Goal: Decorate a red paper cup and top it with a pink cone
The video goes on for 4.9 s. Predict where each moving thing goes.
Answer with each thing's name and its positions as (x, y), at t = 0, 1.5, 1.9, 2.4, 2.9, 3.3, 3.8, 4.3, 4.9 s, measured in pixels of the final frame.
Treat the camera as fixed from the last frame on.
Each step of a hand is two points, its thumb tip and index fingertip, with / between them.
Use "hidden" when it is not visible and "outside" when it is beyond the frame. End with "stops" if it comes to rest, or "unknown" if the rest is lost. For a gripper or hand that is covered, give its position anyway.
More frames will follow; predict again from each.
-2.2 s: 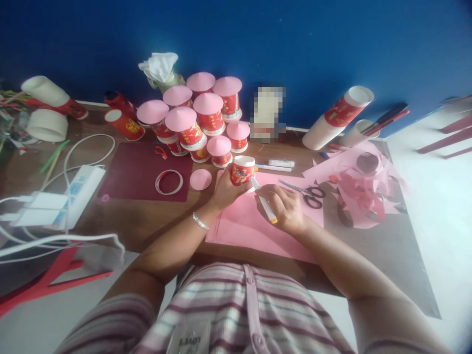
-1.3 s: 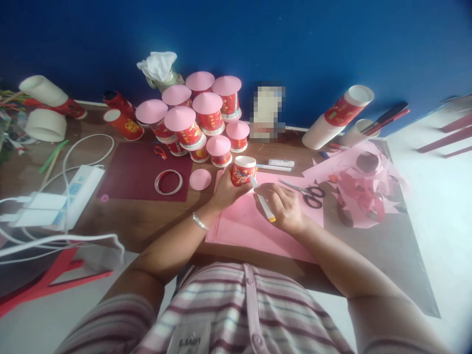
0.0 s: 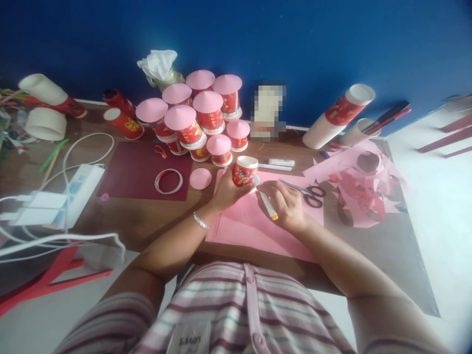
white glue pen with yellow end: (266, 201) (265, 202) (261, 204) (257, 206) (265, 204) (263, 202) (258, 206) (263, 203) (258, 206)
right hand: (265, 195)/(255, 188) (263, 195)/(254, 191) (257, 199)/(252, 197) (257, 202)/(248, 198) (262, 197)/(255, 194) (262, 197)/(254, 192) (258, 201)/(248, 197) (260, 198)/(253, 193) (257, 201)/(248, 197)

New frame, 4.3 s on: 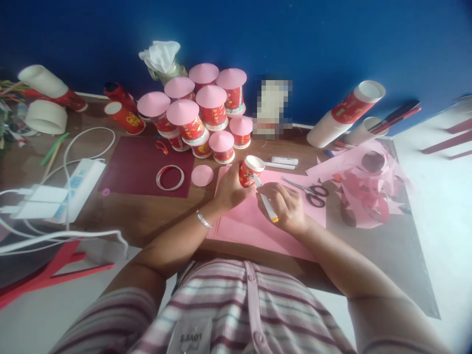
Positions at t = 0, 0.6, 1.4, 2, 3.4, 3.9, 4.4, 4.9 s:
small red paper cup: (251, 171) (252, 172) (252, 172) (253, 173) (254, 173) (244, 165) stops

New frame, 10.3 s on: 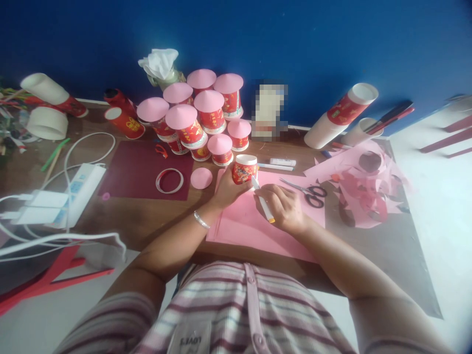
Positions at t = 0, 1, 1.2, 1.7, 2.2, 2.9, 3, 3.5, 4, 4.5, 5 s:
left hand: (256, 182)/(246, 171) (255, 187)/(248, 169) (255, 187)/(247, 169) (255, 184)/(244, 171) (253, 183)/(244, 171) (248, 184)/(247, 175) stops

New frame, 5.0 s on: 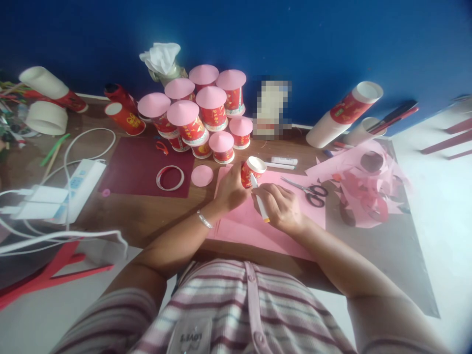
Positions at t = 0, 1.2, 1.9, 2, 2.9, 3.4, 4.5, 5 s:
small red paper cup: (253, 172) (250, 170) (254, 172) (254, 172) (253, 171) (253, 171) (251, 171) (243, 165)
white glue pen with yellow end: (260, 202) (258, 204) (258, 204) (258, 204) (257, 206) (257, 206) (258, 209) (280, 177)
right hand: (259, 196)/(252, 193) (258, 199)/(252, 198) (257, 198)/(252, 196) (258, 197)/(252, 196) (257, 199)/(251, 199) (256, 200)/(252, 200) (255, 204)/(250, 204) (266, 186)/(267, 174)

